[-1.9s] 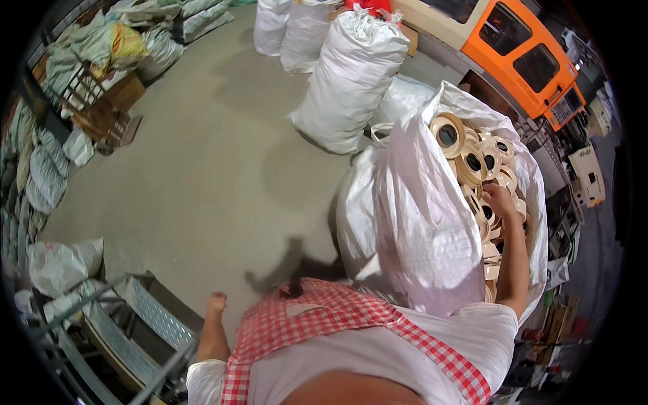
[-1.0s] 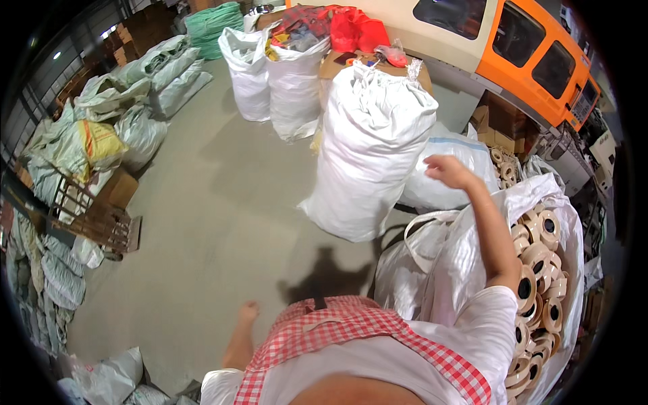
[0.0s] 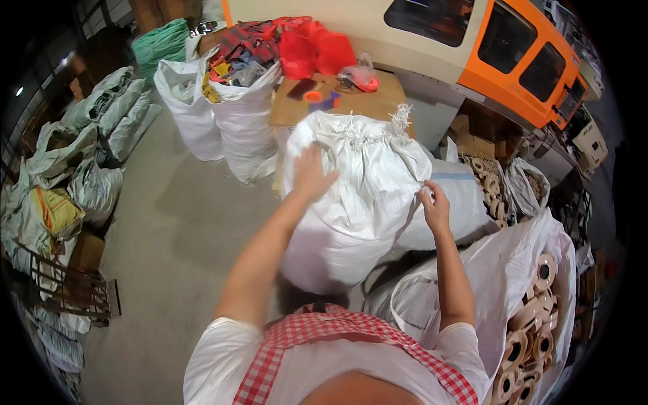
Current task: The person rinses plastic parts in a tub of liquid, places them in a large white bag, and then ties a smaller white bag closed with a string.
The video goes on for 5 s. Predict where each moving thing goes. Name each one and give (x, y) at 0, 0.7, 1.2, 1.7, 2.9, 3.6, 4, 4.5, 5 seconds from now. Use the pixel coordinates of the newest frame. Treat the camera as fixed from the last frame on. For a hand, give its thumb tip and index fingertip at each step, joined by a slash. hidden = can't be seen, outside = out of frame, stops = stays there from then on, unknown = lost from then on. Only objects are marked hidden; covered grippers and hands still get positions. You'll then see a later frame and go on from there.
full white sack stitched shut: (349, 194) (344, 207) (317, 210) (309, 195) (299, 191) (301, 189) (302, 171) stops
left hand: (334, 173)/(319, 152) (272, 210)/(272, 215) (220, 208)/(229, 211) (249, 197)/(253, 202) (263, 204)/(245, 190) (360, 154)/(351, 131) (424, 167)/(420, 154) (403, 167)/(401, 155) (397, 168)/(394, 159)
right hand: (421, 195)/(426, 186) (405, 205)/(408, 219) (379, 220)/(380, 239) (348, 189)/(351, 204) (397, 215)/(398, 215) (415, 243)/(418, 242) (410, 246)/(413, 247) (396, 235)/(398, 236) (395, 219)/(397, 219)

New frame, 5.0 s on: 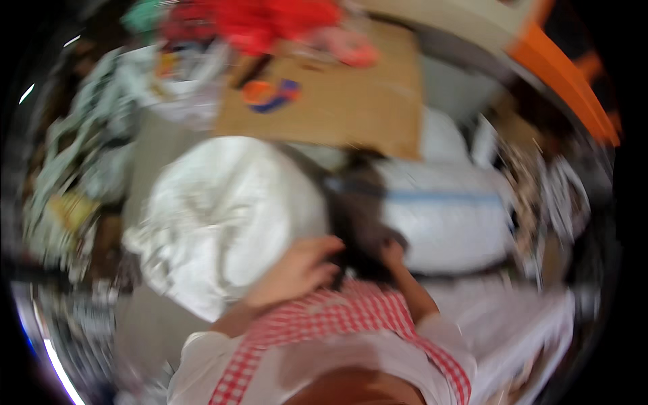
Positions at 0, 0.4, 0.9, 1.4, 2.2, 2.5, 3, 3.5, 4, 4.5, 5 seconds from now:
full white sack stitched shut: (231, 223) (231, 223) (231, 223) (228, 218) (233, 240) (238, 233) (236, 222) (244, 207) stops
white sack with blue stripe: (425, 215) (434, 202) (434, 202) (436, 223) (436, 223) (435, 224) (435, 223) (436, 224) (449, 222) (480, 222) (484, 231)
left hand: (333, 267)/(338, 244) (350, 257)/(348, 236) (369, 255)/(369, 242) (301, 212)/(285, 181) (308, 258)/(298, 231) (313, 252)/(302, 221) (286, 230)/(263, 204) (355, 240)/(346, 214) (394, 245)/(384, 222) (406, 247)/(407, 237) (421, 241)/(418, 233)
right hand: (380, 244)/(384, 241) (348, 202)/(351, 175) (360, 207)/(363, 205) (367, 218)/(369, 220) (366, 218)/(369, 220) (363, 219)/(367, 221) (362, 219)/(365, 221) (366, 221)/(367, 221) (396, 237)/(400, 238) (416, 245)/(417, 245) (484, 241)/(483, 244)

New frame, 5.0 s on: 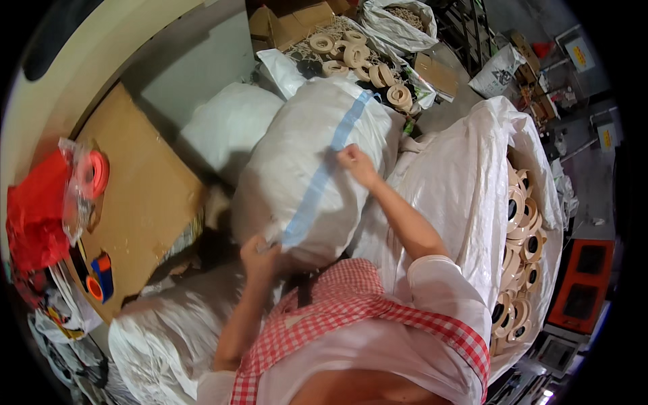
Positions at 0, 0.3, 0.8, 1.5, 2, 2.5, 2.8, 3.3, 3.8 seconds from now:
white sack with blue stripe: (314, 172) (317, 160) (330, 150) (349, 117) (353, 132) (365, 116) (349, 127) (352, 95) (329, 112)
left hand: (276, 248)/(262, 252) (268, 255)/(256, 257) (273, 245)/(261, 243) (272, 240)/(265, 245) (278, 252)/(264, 254) (282, 244)/(274, 244) (291, 227)/(283, 230) (258, 211)/(242, 205) (263, 186)/(259, 182)
right hand: (337, 162)/(341, 161) (351, 149)/(360, 140) (362, 138)/(360, 145) (370, 61)/(379, 68) (372, 105)/(379, 115) (373, 43)/(377, 48) (353, 97)/(362, 102) (359, 40)/(363, 42) (338, 131)/(345, 126)

